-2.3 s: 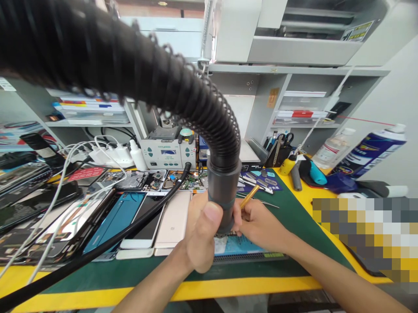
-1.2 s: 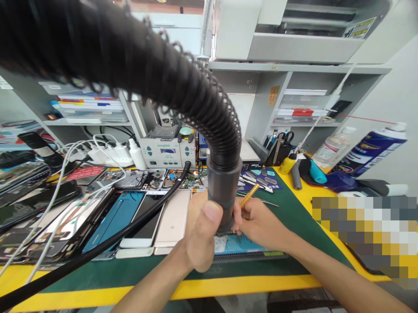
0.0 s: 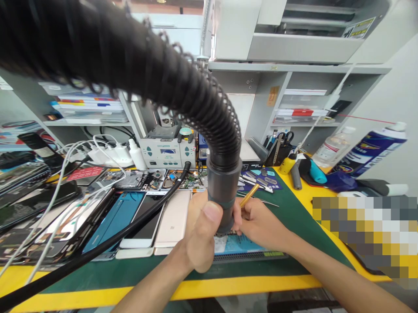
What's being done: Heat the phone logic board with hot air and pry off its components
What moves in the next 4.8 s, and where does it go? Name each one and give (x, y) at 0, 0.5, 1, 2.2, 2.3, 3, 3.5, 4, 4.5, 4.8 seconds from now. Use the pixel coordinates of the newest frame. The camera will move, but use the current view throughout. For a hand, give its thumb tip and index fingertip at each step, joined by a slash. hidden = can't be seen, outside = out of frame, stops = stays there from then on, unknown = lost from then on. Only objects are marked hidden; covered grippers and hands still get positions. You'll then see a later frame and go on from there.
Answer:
grey hot air gun with black hose: (223, 192) (223, 192) (217, 194) (217, 172) (216, 172) (216, 178) (222, 176) (211, 171) (206, 172) (211, 175)
left hand: (217, 198)/(243, 217) (221, 197)/(244, 216) (217, 196)/(243, 214) (211, 162)/(240, 191) (211, 163)/(239, 192) (210, 173)/(235, 197) (218, 175)/(242, 200) (204, 165)/(231, 193) (198, 166)/(228, 193) (204, 171)/(232, 197)
right hand: (225, 220)/(229, 227) (226, 221)/(230, 226) (225, 216)/(228, 225) (224, 207)/(230, 217) (225, 207)/(230, 218) (224, 209)/(229, 216) (222, 211)/(229, 217) (221, 215)/(228, 218) stops

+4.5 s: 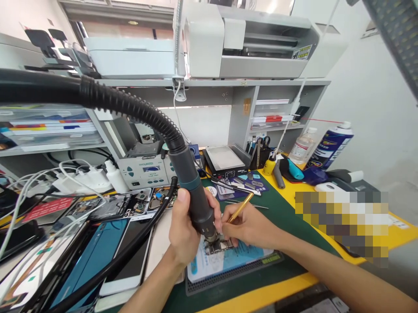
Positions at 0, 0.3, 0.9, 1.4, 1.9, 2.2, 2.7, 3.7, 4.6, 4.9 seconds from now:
left hand: (183, 184)/(217, 206) (189, 190)/(222, 211) (188, 190)/(223, 212) (186, 189)/(222, 210) (186, 189)/(223, 210) (186, 189)/(221, 212) (188, 188)/(223, 211) (189, 191)/(225, 213) stops

